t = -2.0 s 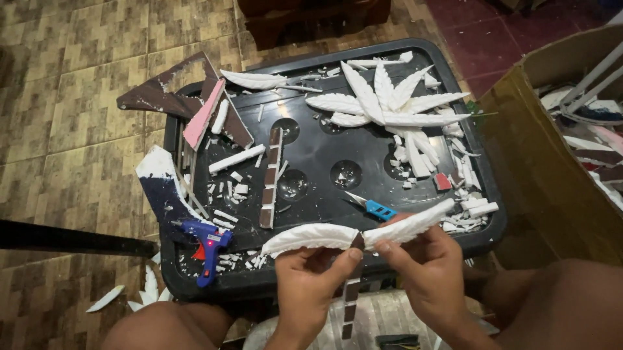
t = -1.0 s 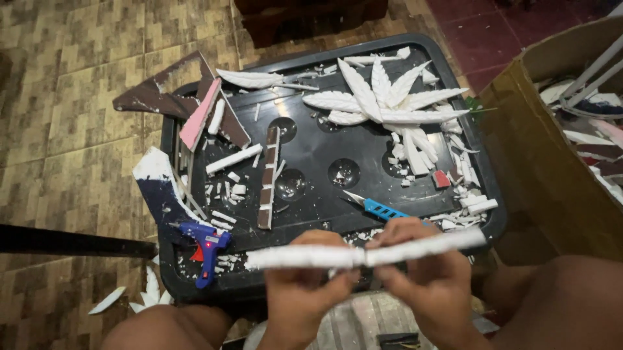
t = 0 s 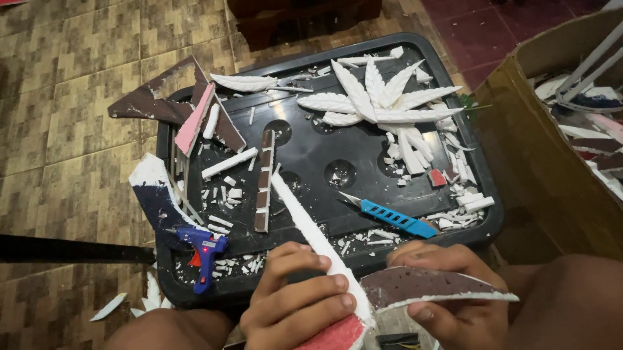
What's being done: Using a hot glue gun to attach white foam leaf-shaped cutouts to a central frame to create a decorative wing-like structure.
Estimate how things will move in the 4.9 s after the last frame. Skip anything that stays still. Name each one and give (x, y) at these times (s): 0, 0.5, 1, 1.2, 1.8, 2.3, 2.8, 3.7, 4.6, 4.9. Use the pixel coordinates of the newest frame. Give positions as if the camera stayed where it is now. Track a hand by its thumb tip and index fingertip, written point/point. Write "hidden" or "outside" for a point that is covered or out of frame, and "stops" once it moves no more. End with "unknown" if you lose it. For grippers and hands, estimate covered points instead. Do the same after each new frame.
striped foam stem with two white leaf wings: (358, 301) (362, 305) (363, 308) (363, 306) (364, 297) (361, 279) (362, 275) (364, 267) (363, 262) (358, 256)
left hand: (344, 315)/(353, 301) (353, 318)/(357, 308) (349, 320)/(360, 305) (347, 318)/(358, 305) (359, 306)/(355, 290) (357, 305)/(340, 268) (360, 301)/(341, 268) (338, 277)/(323, 252) (341, 269)/(323, 241) (347, 274)/(342, 266)
right hand: (411, 312)/(414, 270) (421, 316)/(419, 279) (421, 315)/(423, 281) (416, 315)/(423, 280) (404, 305)/(409, 269) (404, 287)/(403, 267) (401, 286)/(403, 268) (402, 273)/(402, 247) (401, 267)/(405, 253) (400, 267)/(401, 247)

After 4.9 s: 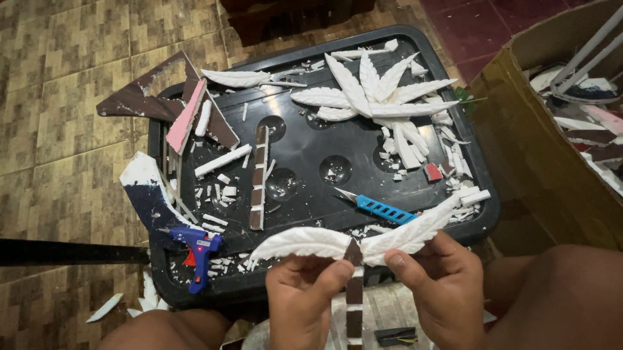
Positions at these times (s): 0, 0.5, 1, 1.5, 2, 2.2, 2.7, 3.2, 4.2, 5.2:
striped foam stem with two white leaf wings: (353, 254) (351, 251) (266, 207) outside outside outside (15, 255) (132, 209) (319, 258) (332, 256)
curved white foam leaf: (336, 114) (336, 114) (336, 114) (336, 114) (336, 114) (336, 114) (336, 114) (332, 112) (354, 230) (359, 239)
left hand: (342, 272)/(337, 264) (342, 267)/(335, 252) (253, 215)/(252, 205) outside outside outside outside (125, 226)/(125, 212) (309, 266)/(309, 263) (327, 261)/(319, 268)
right hand: (396, 264)/(397, 244) (388, 263)/(389, 239) (367, 251)/(364, 233) (395, 228)/(391, 214) (348, 215)/(342, 202) (315, 224)/(305, 213) (339, 193)/(329, 182) (331, 124)/(331, 107) (376, 246)/(349, 232) (378, 248)/(351, 238)

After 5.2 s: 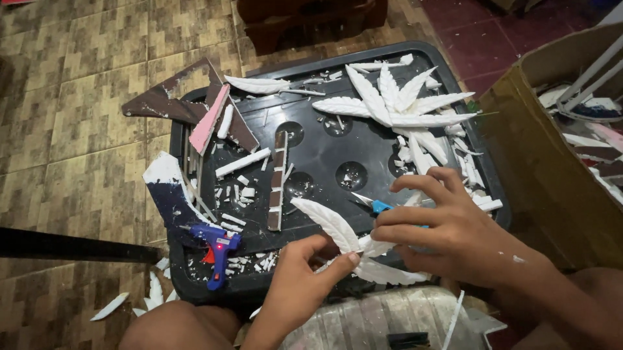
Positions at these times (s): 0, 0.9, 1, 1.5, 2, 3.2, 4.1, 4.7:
striped foam stem with two white leaf wings: (356, 256) (359, 257) (353, 252) (336, 235) (326, 229) (351, 207) (374, 197) (385, 200)
curved white foam leaf: (382, 241) (386, 234) (379, 226) (348, 189) (326, 180) (238, 156) (294, 206) (286, 224)
left hand: (353, 261)/(343, 268) (362, 258)/(364, 246) (358, 252)/(360, 243) (335, 229)/(339, 227) (320, 223)/(326, 214) (247, 195)/(242, 185) (278, 209)/(279, 196) (270, 225)/(274, 241)
right hand: (404, 249)/(380, 238) (401, 251)/(379, 234) (400, 252)/(382, 212) (439, 196)/(428, 198) (343, 276)/(338, 269) (354, 256)/(355, 254) (395, 252)/(393, 231) (412, 287)/(417, 261)

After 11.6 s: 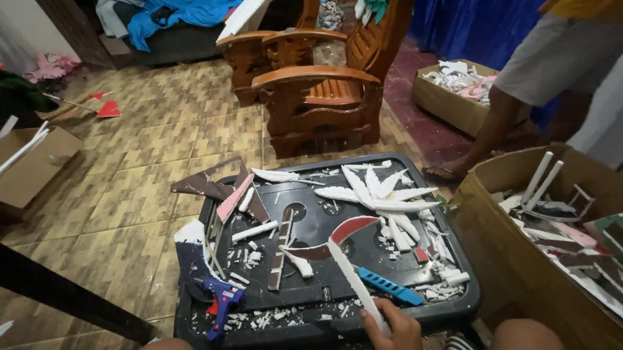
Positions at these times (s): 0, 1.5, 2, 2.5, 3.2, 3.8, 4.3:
striped foam stem with two white leaf wings: (333, 247) (329, 251) (334, 250) (329, 250) (333, 250) (314, 262) (319, 261)
right hand: (366, 319)/(370, 307) (361, 320)/(365, 309) (362, 317)/(365, 309) (360, 320)/(363, 310) (342, 326)/(344, 318) (336, 334)/(331, 328) (347, 316)/(330, 327)

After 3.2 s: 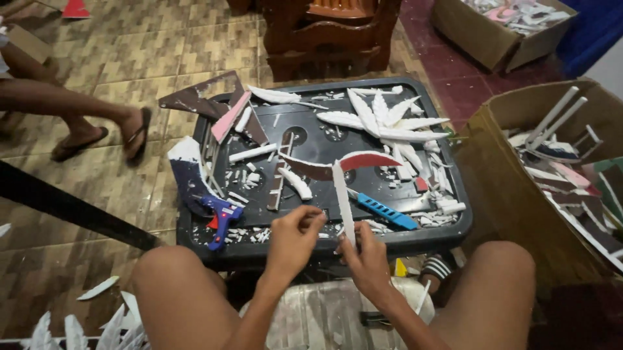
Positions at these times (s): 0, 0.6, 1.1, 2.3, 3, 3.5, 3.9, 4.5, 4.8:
striped foam stem with two white leaf wings: (338, 170) (317, 182) (323, 181) (373, 163) (344, 167) (360, 162) (374, 162) (385, 159) (385, 159)
brown foam strip with white stripes: (279, 171) (279, 171) (279, 171) (278, 170) (281, 170) (256, 168) (269, 156) (274, 160) (282, 159)
left hand: (322, 220)/(321, 214) (321, 216)/(322, 207) (324, 219)/(325, 212) (270, 194)/(271, 190) (275, 214)/(276, 203) (258, 201)/(261, 189) (267, 199)/(270, 186) (272, 200)/(275, 188) (276, 200)/(275, 190)
right hand: (343, 241)/(345, 234) (336, 248)/(331, 243) (348, 233)/(330, 242) (373, 218)/(362, 234) (351, 233)/(356, 223) (362, 223)/(362, 227) (370, 215)/(367, 223) (379, 210)/(373, 214) (383, 209)/(378, 214)

